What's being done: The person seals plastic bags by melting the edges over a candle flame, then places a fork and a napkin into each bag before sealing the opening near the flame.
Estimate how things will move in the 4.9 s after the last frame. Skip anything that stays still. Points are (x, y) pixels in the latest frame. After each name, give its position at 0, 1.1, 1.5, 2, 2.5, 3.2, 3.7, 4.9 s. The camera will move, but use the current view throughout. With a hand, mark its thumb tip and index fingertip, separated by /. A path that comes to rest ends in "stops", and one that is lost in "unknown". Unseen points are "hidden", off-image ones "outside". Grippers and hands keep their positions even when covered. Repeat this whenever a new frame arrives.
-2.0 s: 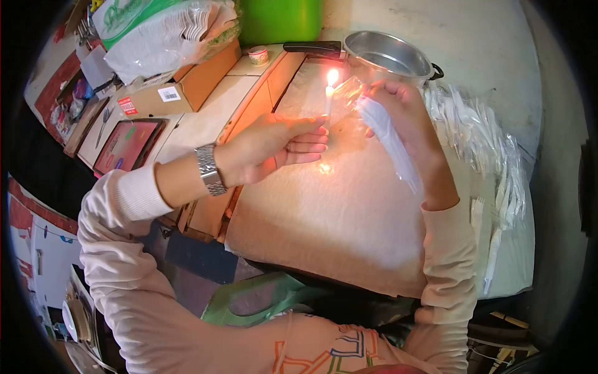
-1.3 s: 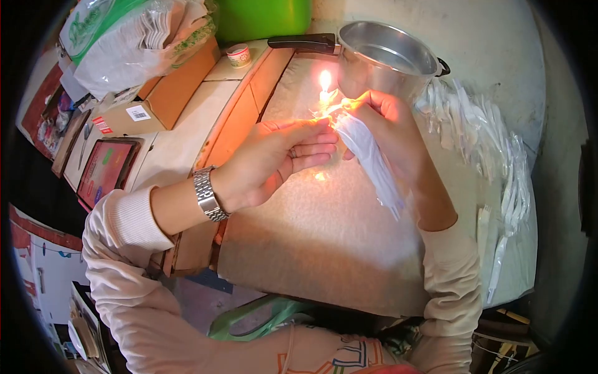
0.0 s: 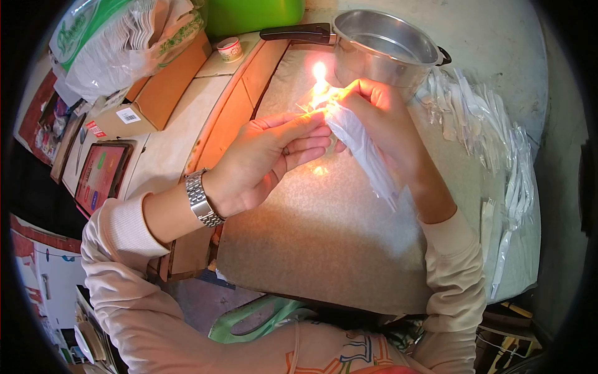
clear plastic bag with napkin-wrapped fork: (356, 140) (371, 132) (385, 123) (380, 127) (359, 131) (367, 137) (371, 131) (361, 138)
left hand: (309, 116)/(323, 122) (312, 115)/(327, 122) (314, 117)/(326, 123) (316, 120)/(328, 129) (327, 123)/(335, 110) (325, 141)/(335, 145) (327, 147)/(336, 143) (328, 158)/(333, 152)
right hand: (339, 95)/(336, 106) (355, 79)/(348, 93) (369, 72)/(363, 86) (362, 75)/(358, 89) (355, 91)/(359, 96) (359, 91)/(357, 101) (361, 82)/(362, 93) (350, 91)/(351, 101)

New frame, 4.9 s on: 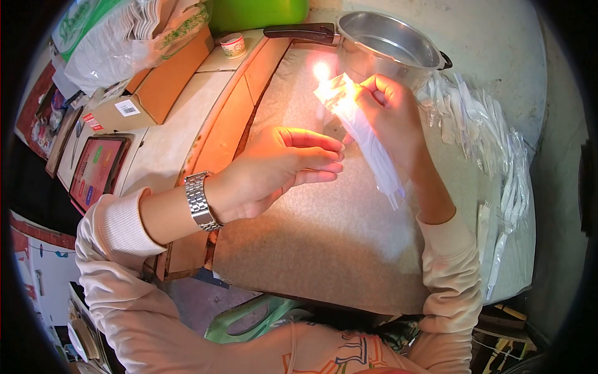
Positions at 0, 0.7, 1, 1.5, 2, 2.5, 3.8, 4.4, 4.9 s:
clear plastic bag with napkin-wrapped fork: (364, 138) (356, 145) (358, 149) (388, 175) (404, 251) (403, 267) (394, 272) (395, 266) (388, 275)
left hand: (333, 157)/(337, 151) (337, 179)/(342, 179) (318, 141)/(331, 144) (313, 107)/(361, 143) (353, 188)/(376, 184) (356, 212)/(373, 186) (364, 234)/(374, 181) (363, 234)/(379, 194) (367, 243)/(383, 172)
right hand: (355, 91)/(356, 101) (339, 100)/(344, 109) (341, 109)/(343, 118) (380, 130)/(376, 119) (409, 216)/(410, 176) (411, 237)/(414, 202) (400, 242)/(404, 214) (408, 232)/(409, 220) (412, 253)/(418, 240)

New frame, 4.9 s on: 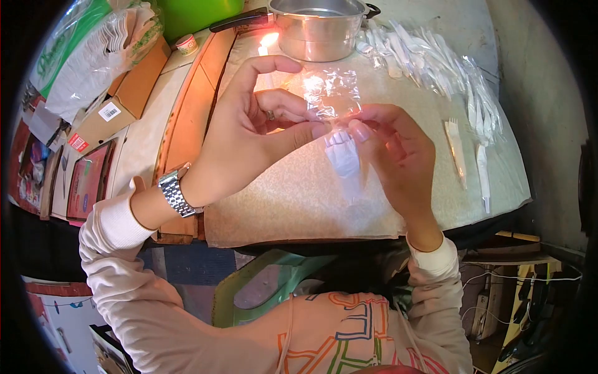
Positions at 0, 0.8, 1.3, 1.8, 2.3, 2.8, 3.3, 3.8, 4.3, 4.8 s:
clear plastic bag with napkin-wrapped fork: (344, 157) (338, 158) (335, 156) stops
left hand: (311, 130)/(300, 71) (311, 142)/(327, 104) (309, 141)/(321, 114) (309, 138)/(320, 117) (312, 142)/(319, 125) (311, 141)/(317, 129) (309, 138)/(317, 127) (309, 143)/(317, 130) (307, 142)/(315, 127) (306, 142)/(311, 126)
right hand: (357, 131)/(359, 120) (368, 134)/(368, 106) (363, 136)/(365, 106) (364, 132)/(368, 113) (352, 133)/(352, 120) (353, 136)/(348, 124) (353, 134)/(349, 123) (349, 136)/(346, 125) (351, 133)/(348, 121) (354, 133)/(351, 120)

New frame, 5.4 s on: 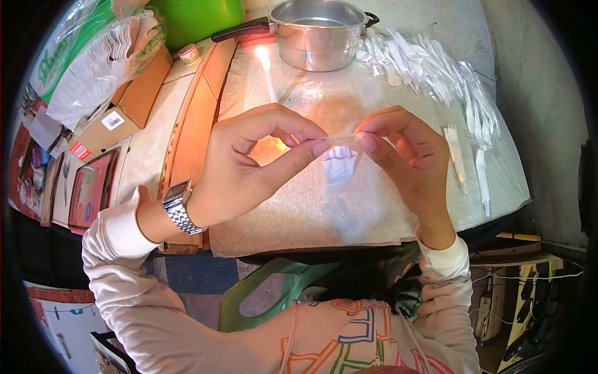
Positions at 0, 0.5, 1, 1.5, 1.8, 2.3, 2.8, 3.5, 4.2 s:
clear plastic bag with napkin-wrapped fork: (339, 166) (335, 168) (334, 167) (334, 169) (337, 174) (326, 165) (327, 173) (322, 177) (312, 181)
left hand: (310, 153)/(316, 140) (317, 145)/(320, 130) (320, 153)/(323, 146) (320, 156)/(327, 144) (323, 155)/(330, 143) (310, 136)/(314, 108) (300, 118)/(279, 56) (307, 133)/(298, 77) (307, 130)/(298, 79)
right hand: (362, 145)/(361, 128) (354, 146)/(354, 135) (354, 149)/(350, 135) (348, 146)/(346, 130) (338, 149)/(337, 136) (327, 186)/(325, 174) (332, 197)/(331, 187) (327, 204)/(328, 192) (320, 206)/(327, 201)

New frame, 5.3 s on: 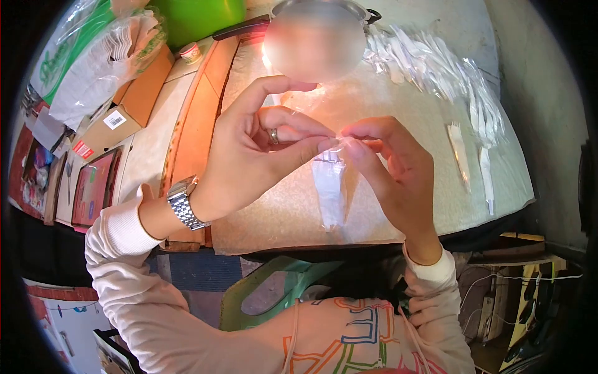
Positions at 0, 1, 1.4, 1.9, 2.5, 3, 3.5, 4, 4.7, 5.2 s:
clear plastic bag with napkin-wrapped fork: (329, 180) (347, 184) (346, 183) (345, 184) (344, 186) (346, 185) (331, 183) (461, 176) (483, 212) (463, 209)
left hand: (318, 147)/(312, 85) (316, 159)/(331, 138) (315, 158)/(328, 142) (327, 162)/(334, 139) (319, 167)/(327, 150) (321, 166)/(329, 149) (312, 154)/(318, 123) (327, 169)/(333, 161) (498, 179)/(492, 171) (453, 146)/(457, 131)
right hand: (351, 148)/(351, 133) (364, 157)/(367, 133) (365, 156)/(367, 138) (361, 157)/(360, 144) (355, 165)/(352, 153) (337, 193)/(338, 159) (345, 221)/(339, 201) (465, 201)/(459, 187) (478, 241)/(477, 222) (469, 243)/(472, 226)

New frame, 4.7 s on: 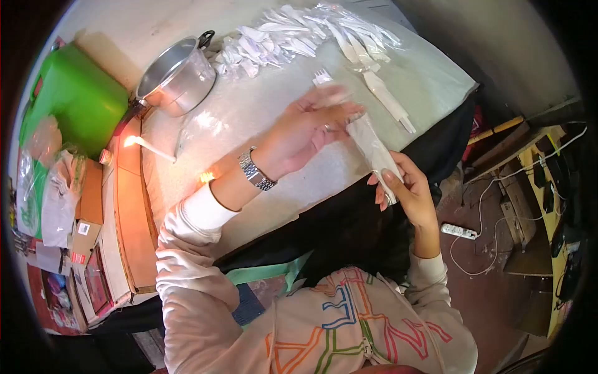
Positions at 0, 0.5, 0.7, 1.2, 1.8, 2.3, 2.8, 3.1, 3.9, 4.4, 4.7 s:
clear plastic bag with napkin-wrapped fork: (366, 142) (345, 152) (331, 151) (331, 149) (332, 153) (325, 153) (291, 205) (299, 200) (299, 196) stops
left hand: (342, 100)/(349, 94) (296, 103)/(296, 85) (283, 104)/(282, 89) (290, 116)/(283, 92) (273, 112)/(271, 77) (266, 111)/(265, 75) (286, 170)/(285, 106) (278, 164)/(273, 110) (285, 184)/(290, 170) (285, 175)/(284, 164) (285, 178)/(286, 156)
right hand: (387, 174)/(379, 154) (379, 181)/(375, 161) (370, 183)/(365, 170) (372, 184)/(370, 176) (376, 187)/(379, 184) (355, 204)/(368, 183) (317, 200)/(317, 172) (321, 189)/(322, 169) (323, 184)/(325, 160) (320, 176)/(322, 161) (322, 171)/(321, 156)

